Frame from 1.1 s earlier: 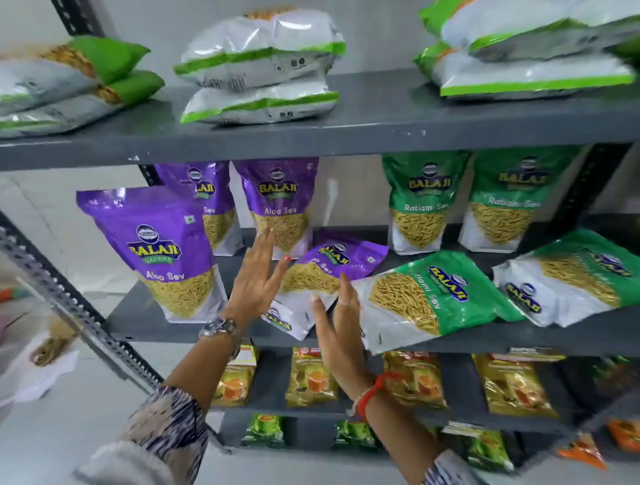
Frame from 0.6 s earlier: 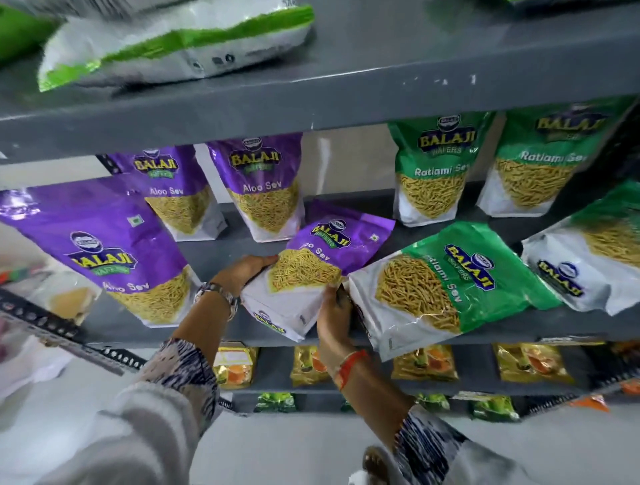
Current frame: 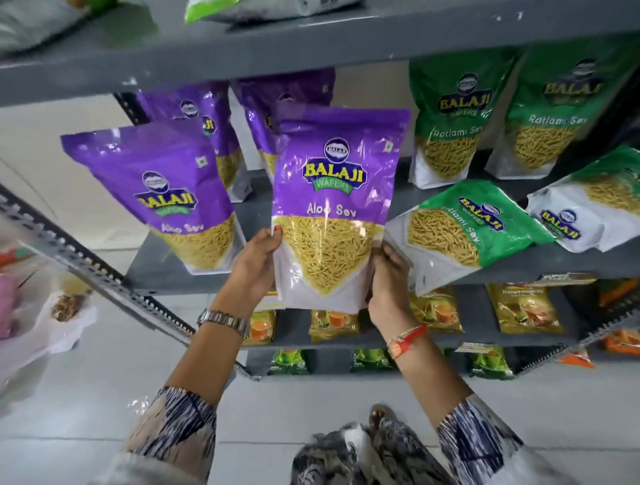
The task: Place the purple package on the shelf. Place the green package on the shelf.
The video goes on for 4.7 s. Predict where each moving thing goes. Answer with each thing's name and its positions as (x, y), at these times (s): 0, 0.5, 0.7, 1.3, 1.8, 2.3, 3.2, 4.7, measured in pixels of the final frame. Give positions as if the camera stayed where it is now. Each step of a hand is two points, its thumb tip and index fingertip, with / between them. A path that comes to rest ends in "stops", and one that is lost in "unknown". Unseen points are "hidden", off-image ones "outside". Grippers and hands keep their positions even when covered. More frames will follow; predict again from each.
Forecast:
purple Balaji Aloo Sev pouch: (331, 208) (320, 211) (309, 203) (299, 194) (283, 199) stops
green Balaji Ratlami Sev pouch: (462, 232) (462, 232) (462, 232) (462, 232) (462, 232) (450, 235) (491, 182) (469, 171)
left hand: (285, 232)/(289, 235) (272, 245)/(270, 250) (269, 239)/(268, 239) (262, 225)/(265, 215) (340, 235)/(337, 225) (428, 208)/(429, 214) (425, 195)/(435, 191) (571, 183)/(561, 185)
right hand: (370, 250)/(363, 242) (370, 249)/(357, 247) (358, 224)/(344, 226) (342, 211)/(330, 207) (471, 267)/(488, 261) (472, 257)/(470, 257) (547, 195)/(543, 194) outside

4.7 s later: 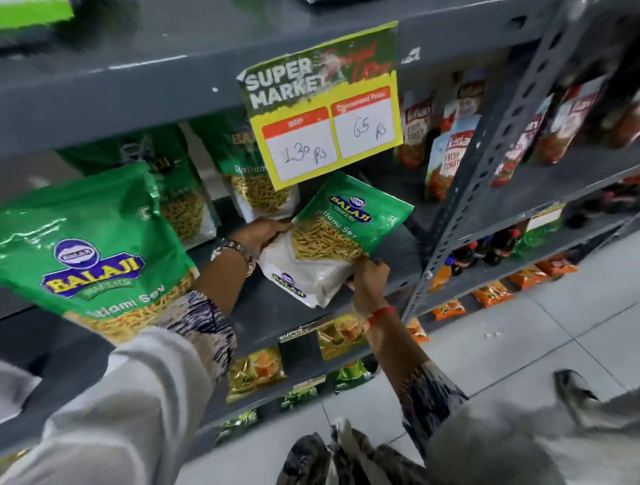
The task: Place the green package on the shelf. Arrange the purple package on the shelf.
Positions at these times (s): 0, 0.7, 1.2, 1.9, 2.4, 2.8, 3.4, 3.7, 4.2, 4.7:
purple Balaji Aloo Sev pouch: (12, 388) (12, 388) (12, 388) (12, 388) (12, 388) (12, 388) (12, 388) (12, 388) outside outside
green Balaji Ratlami Sev pouch: (98, 268) (98, 268) (98, 268) (98, 268) (98, 268) (124, 283) (141, 277) stops
green Balaji Ratlami Sev pouch: (330, 238) (299, 235) (284, 225) (289, 225) (283, 226) stops
left hand: (296, 226)/(298, 224) (239, 292)/(234, 301) (237, 268)/(243, 261) (243, 272)/(250, 257) (53, 337)/(52, 323) (93, 319)/(107, 304) (95, 329)/(98, 320) outside outside outside
right hand: (359, 256)/(356, 259) (362, 261)/(349, 260) (333, 227)/(319, 221) (342, 232)/(337, 221) (208, 305)/(216, 285) (180, 306)/(195, 292) (205, 326)/(212, 308) (69, 390)/(71, 379) outside outside

